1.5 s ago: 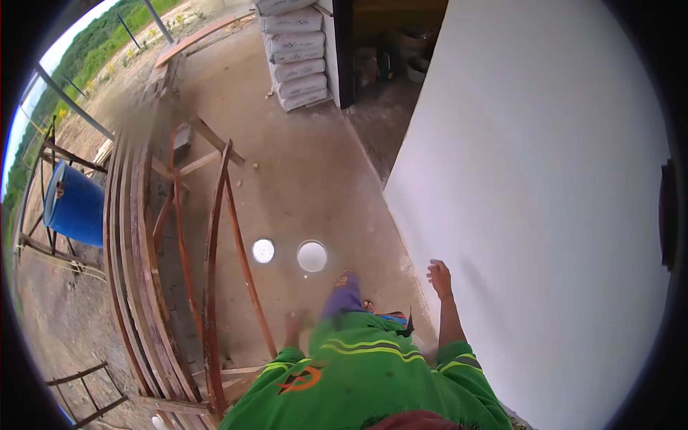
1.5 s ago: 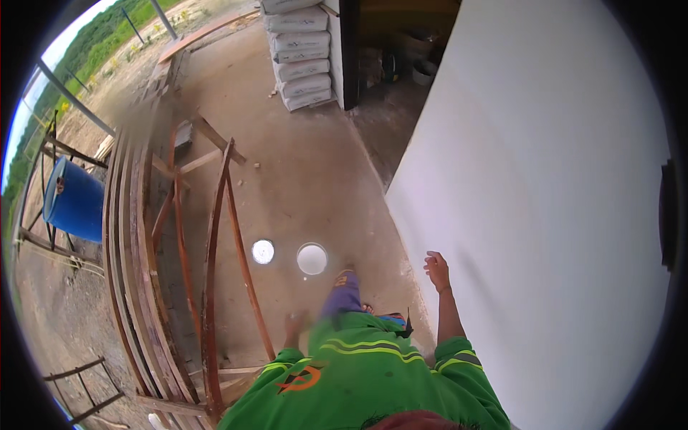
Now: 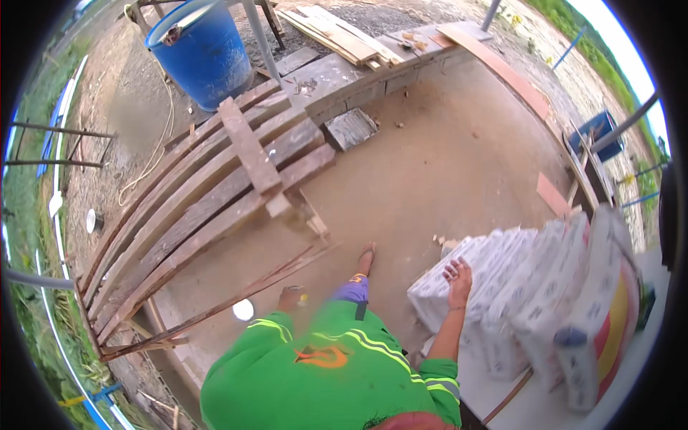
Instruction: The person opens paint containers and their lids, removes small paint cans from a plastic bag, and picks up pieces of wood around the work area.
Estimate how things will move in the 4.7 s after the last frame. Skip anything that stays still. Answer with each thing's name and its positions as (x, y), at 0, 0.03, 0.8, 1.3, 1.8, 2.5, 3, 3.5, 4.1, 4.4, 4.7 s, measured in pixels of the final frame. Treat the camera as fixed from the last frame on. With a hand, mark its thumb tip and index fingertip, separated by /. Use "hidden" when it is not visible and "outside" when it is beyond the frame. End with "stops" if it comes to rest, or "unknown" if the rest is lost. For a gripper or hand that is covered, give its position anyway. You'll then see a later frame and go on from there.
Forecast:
small yellow paint can: (301, 299) (309, 290) (368, 181) (420, 99) (470, 86) (537, 118) (553, 134) (546, 126) (560, 133) (567, 137) (577, 158)
left hand: (311, 288)/(297, 290) (320, 278)/(305, 282) (378, 181)/(373, 187) (427, 99)/(421, 102) (478, 89)/(472, 90) (540, 123)/(537, 122) (554, 140)/(551, 139) (549, 130)/(544, 130) (561, 137)/(558, 136) (569, 141)/(565, 140) (572, 152)/(569, 153)
right hand: (459, 266)/(457, 259) (459, 256)/(457, 249) (479, 203)/(477, 206) (505, 148)/(504, 152) (520, 172)/(511, 175) (530, 170)/(529, 169) (548, 166)/(547, 169) (541, 160)/(539, 161) (546, 174)/(546, 176) (541, 169)/(540, 170) (525, 159)/(525, 161)

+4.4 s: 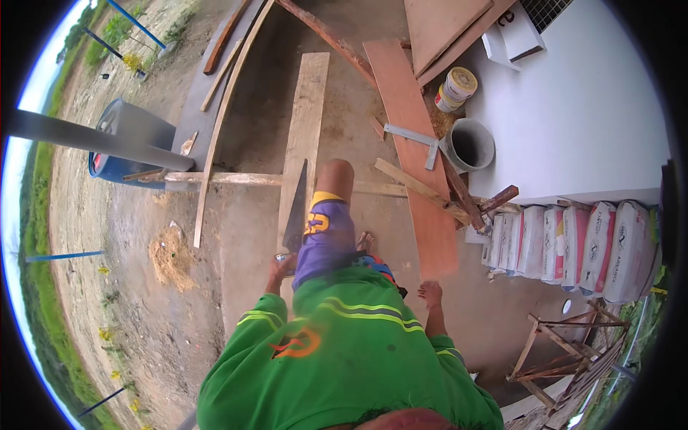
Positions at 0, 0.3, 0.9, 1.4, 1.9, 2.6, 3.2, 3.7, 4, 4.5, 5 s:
small yellow paint can: (284, 260) (289, 213) (303, 130) (322, 88) (339, 76) (278, 64) (276, 20) (325, 18) outside outside outside
left hand: (293, 255)/(292, 258) (282, 225)/(281, 225) (318, 127)/(304, 129) (330, 86)/(319, 88) (344, 71)/(341, 80) (288, 54)/(276, 69) (280, 14)/(267, 25) (328, 13)/(320, 22) outside outside outside
right hand: (426, 282)/(425, 281) (414, 298)/(415, 297) (451, 217)/(452, 222) (533, 152)/(537, 158) (522, 141)/(524, 145) (445, 64)/(445, 64) (438, 31)/(441, 35) outside outside outside outside

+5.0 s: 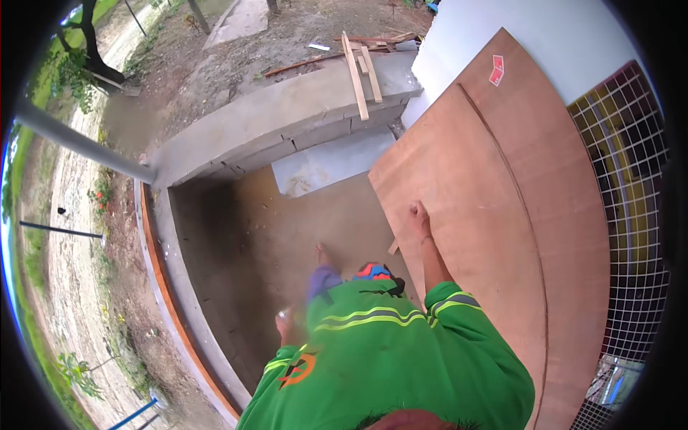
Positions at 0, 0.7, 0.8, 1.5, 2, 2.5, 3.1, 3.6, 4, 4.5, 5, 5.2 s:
small yellow paint can: (286, 315) (282, 223) (283, 217) (277, 225) (265, 238) (292, 276) (285, 238) (318, 262) (386, 265) (371, 312) (337, 327) (307, 345)
medium-length pale wooden stick: (371, 74) (371, 74) (369, 72) (371, 58) (336, 33) (322, 104) (312, 22) (299, 58) (252, 121) (280, 177) (223, 237) (213, 254)
left hand: (293, 307)/(291, 311) (286, 209)/(273, 220) (286, 204)/(274, 216) (276, 212)/(267, 223) (264, 225)/(256, 237) (289, 265)/(296, 274) (288, 222)/(283, 241) (312, 250)/(315, 269) (374, 267)/(389, 276) (360, 319)/(367, 316) (322, 330)/(340, 335) (295, 349)/(317, 358)
right hand: (412, 205)/(411, 208) (371, 121)/(378, 120) (369, 115)/(379, 114) (374, 82)/(375, 87) (328, 79)/(331, 88) (344, 142)/(351, 144) (326, 61)/(331, 64) (292, 63)/(293, 62) (250, 126)/(247, 124) (294, 180)/(296, 172) (224, 243)/(222, 236) (213, 261)/(212, 259)

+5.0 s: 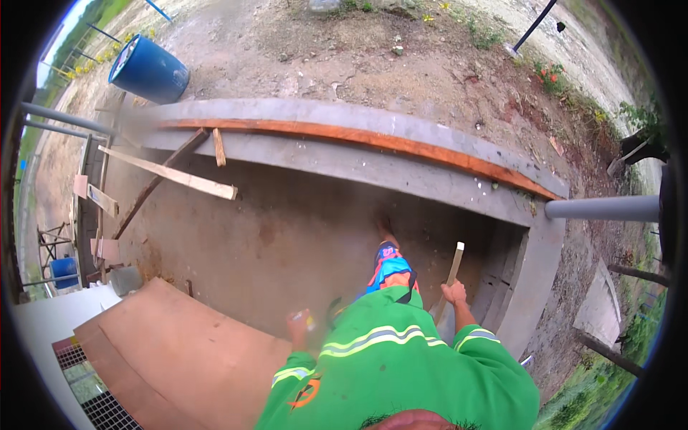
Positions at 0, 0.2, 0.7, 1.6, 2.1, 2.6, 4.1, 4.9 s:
small yellow paint can: (304, 319) (304, 294) (293, 286) (266, 324) (199, 309) (170, 301) (105, 273) (101, 231)
medium-length pale wooden stick: (450, 279) (446, 259) (444, 237) (328, 176) (225, 199) (142, 176) (97, 161) (80, 155)
left hand: (309, 307)/(295, 310) (306, 283)/(286, 287) (292, 272)/(273, 285) (255, 318)/(264, 325) (192, 306)/(198, 313) (162, 299)/(172, 303) (101, 274)/(107, 280) (99, 227)/(103, 233)
right hand: (445, 283)/(452, 277) (440, 258)/(443, 252) (439, 240)/(440, 234) (337, 193)/(347, 191) (228, 203)/(234, 205) (139, 179)/(145, 178) (95, 166)/(98, 164) (79, 157)/(80, 153)

